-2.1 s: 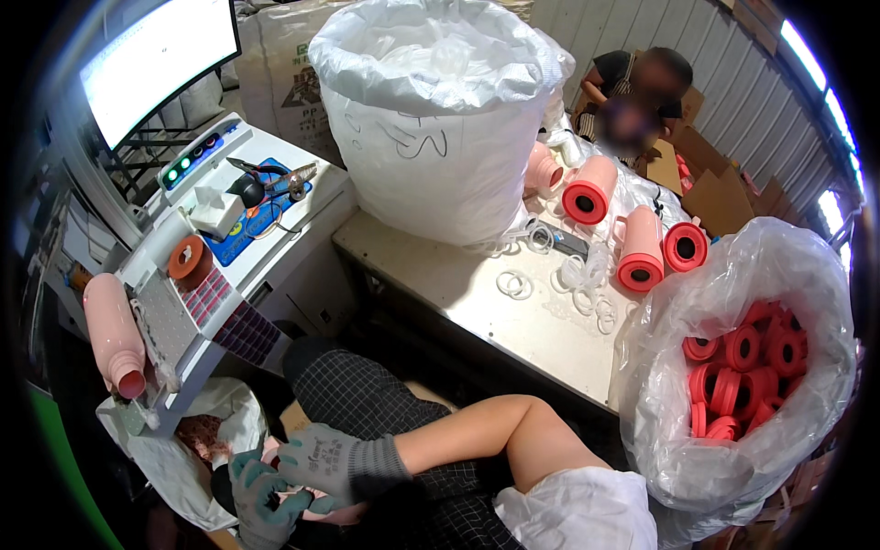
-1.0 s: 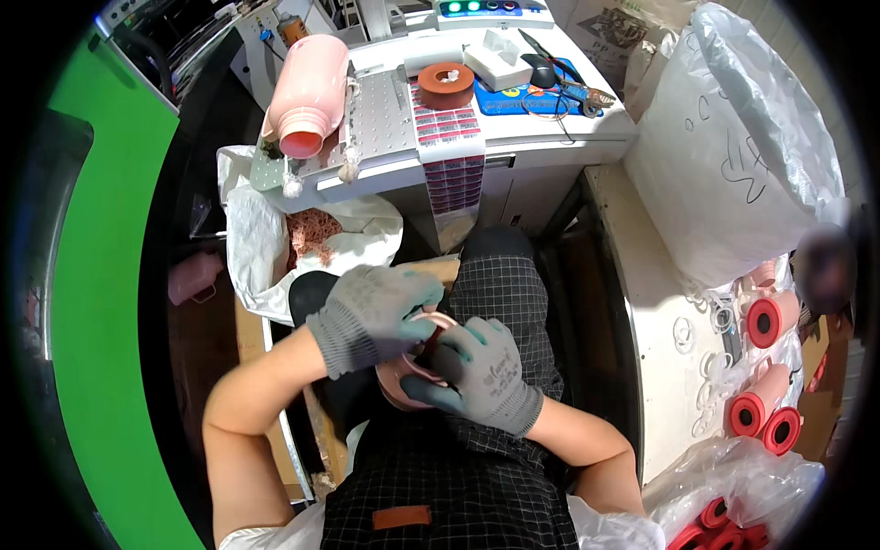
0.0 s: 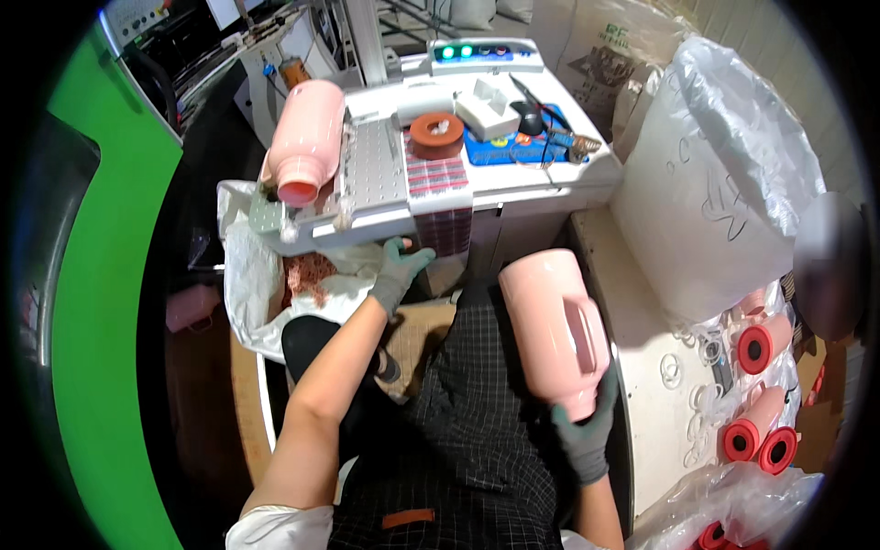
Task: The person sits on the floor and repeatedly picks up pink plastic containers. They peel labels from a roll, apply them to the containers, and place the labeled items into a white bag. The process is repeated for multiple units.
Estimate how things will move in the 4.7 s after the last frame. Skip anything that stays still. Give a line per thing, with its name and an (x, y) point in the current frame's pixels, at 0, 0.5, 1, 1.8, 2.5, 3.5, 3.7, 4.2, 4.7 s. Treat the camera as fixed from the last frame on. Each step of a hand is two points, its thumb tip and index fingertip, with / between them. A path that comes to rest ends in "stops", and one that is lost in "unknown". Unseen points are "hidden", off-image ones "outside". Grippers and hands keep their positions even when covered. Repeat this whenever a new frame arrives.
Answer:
pink plastic jug with handle: (555, 330) (545, 342) (539, 343) (531, 343) (418, 165) (318, 135) stops
pink plastic jug with handle: (305, 139) (305, 139) (305, 139) (305, 139) (324, 307) (374, 410) (374, 395) (412, 392) (398, 394)
red round plastic base cap: hidden hidden hidden hidden hidden hidden hidden outside (728, 531)
small red and grey label: hidden hidden (437, 260) (511, 310) (367, 120) hidden hidden hidden hidden
left hand: (430, 250)/(405, 238) (423, 219)/(415, 204) (441, 267)/(439, 260) (444, 321)/(423, 315) (347, 370)/(337, 358) (326, 386)/(335, 324) (339, 365)/(349, 310) (385, 352)/(403, 318) (370, 362)/(379, 324)
right hand: (555, 408)/(610, 363) (530, 419)/(591, 377) (519, 422)/(575, 388) (521, 420)/(564, 388) (446, 254)/(459, 182) (391, 304)/(394, 254) (625, 389)/(668, 370) outside (733, 522)/(746, 529)

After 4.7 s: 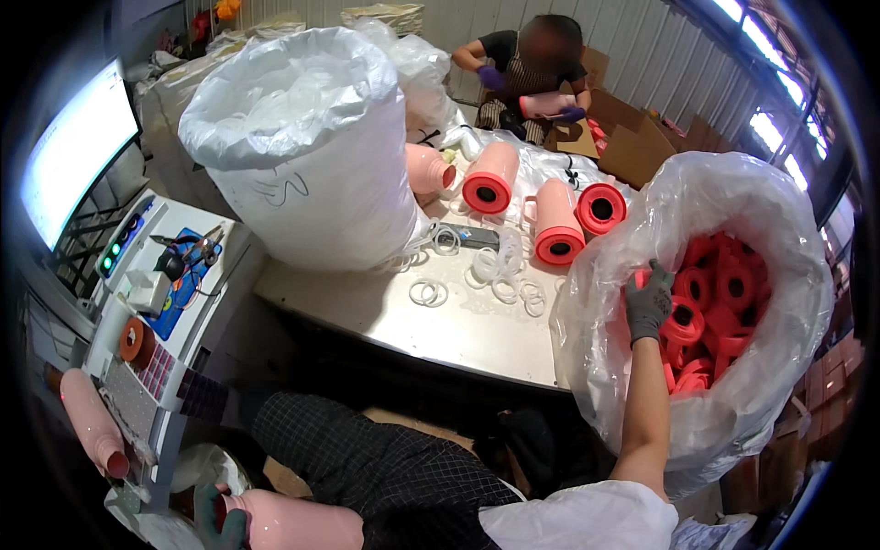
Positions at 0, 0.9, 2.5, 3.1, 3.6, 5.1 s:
pink plastic jug with handle: (293, 522) (279, 475) (288, 488) (472, 269) hidden hidden
red round plastic base cap: (642, 282) (321, 415) (306, 420) (424, 349) hidden hidden
left hand: (250, 524)/(226, 499) (240, 533)/(241, 512) (244, 537)/(248, 531) (302, 512)/(232, 499) (260, 530)/(220, 533) outside
right hand: (634, 276)/(655, 261) (338, 420)/(331, 398) (334, 407)/(321, 400) (456, 324)/(452, 293) (360, 337)/(343, 344) (284, 468)/(284, 471)

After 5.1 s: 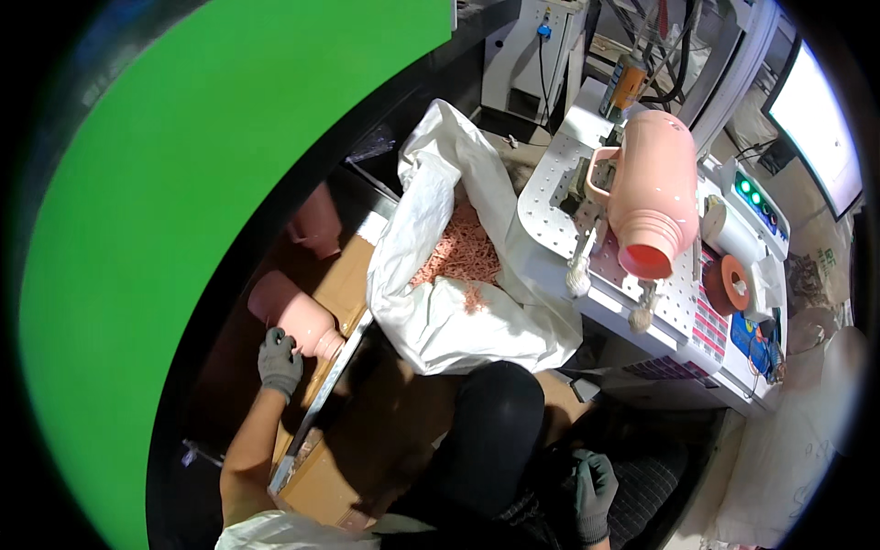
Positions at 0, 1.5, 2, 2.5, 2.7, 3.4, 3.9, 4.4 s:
pink plastic jug with handle: (293, 313) (600, 548) (601, 544) outside (605, 547) (588, 549) (588, 549) (611, 507)
left hand: (297, 352)/(293, 346) (586, 465)/(607, 451) (598, 476)/(616, 463) (615, 488)/(621, 481) (611, 484)/(623, 475) (663, 476)/(690, 476) (674, 489)/(699, 488) (542, 549)/(587, 538)
right hand: (583, 466)/(577, 461) (560, 537)/(640, 480) (670, 476)/(692, 450) (705, 433)/(721, 412) (683, 459)/(711, 438) (637, 457)/(636, 450) (646, 444)/(656, 441) (662, 411)/(641, 412)

